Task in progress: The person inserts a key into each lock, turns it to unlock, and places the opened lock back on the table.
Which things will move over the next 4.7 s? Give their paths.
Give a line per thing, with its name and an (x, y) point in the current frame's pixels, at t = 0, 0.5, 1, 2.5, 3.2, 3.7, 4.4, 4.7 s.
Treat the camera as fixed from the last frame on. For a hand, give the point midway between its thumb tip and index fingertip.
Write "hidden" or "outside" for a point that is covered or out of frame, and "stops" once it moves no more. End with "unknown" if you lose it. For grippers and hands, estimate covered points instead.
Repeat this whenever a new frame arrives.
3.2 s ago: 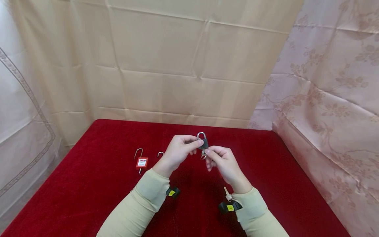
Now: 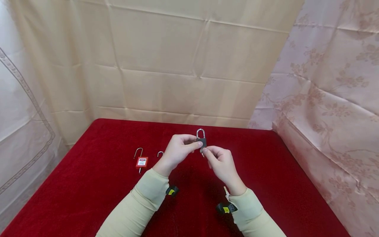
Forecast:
small black padlock: (201, 142) (201, 141) (201, 142) (206, 151) (207, 155) stops
small silver key with metal ring: (202, 150) (202, 150) (201, 151) (203, 159) (203, 163) stops
left hand: (202, 142) (202, 142) (201, 143) (205, 152) (207, 155) stops
right hand: (203, 152) (210, 148) (221, 143) (210, 144) (210, 146) stops

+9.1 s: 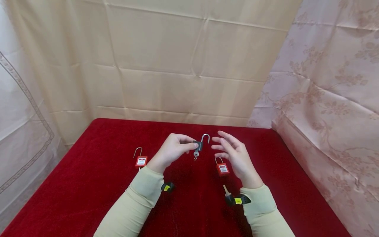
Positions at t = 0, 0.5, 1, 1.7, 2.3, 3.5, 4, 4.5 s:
small black padlock: (199, 145) (193, 141) (187, 143) (181, 149) (182, 155) (180, 159) stops
small silver key with metal ring: (196, 153) (191, 149) (185, 150) (180, 156) (180, 160) (179, 163) stops
left hand: (198, 145) (192, 142) (186, 143) (182, 150) (181, 155) (178, 157) (178, 152) (185, 144)
right hand: (219, 136) (217, 136) (211, 137) (198, 143) (195, 149) (194, 152) (197, 148) (207, 143)

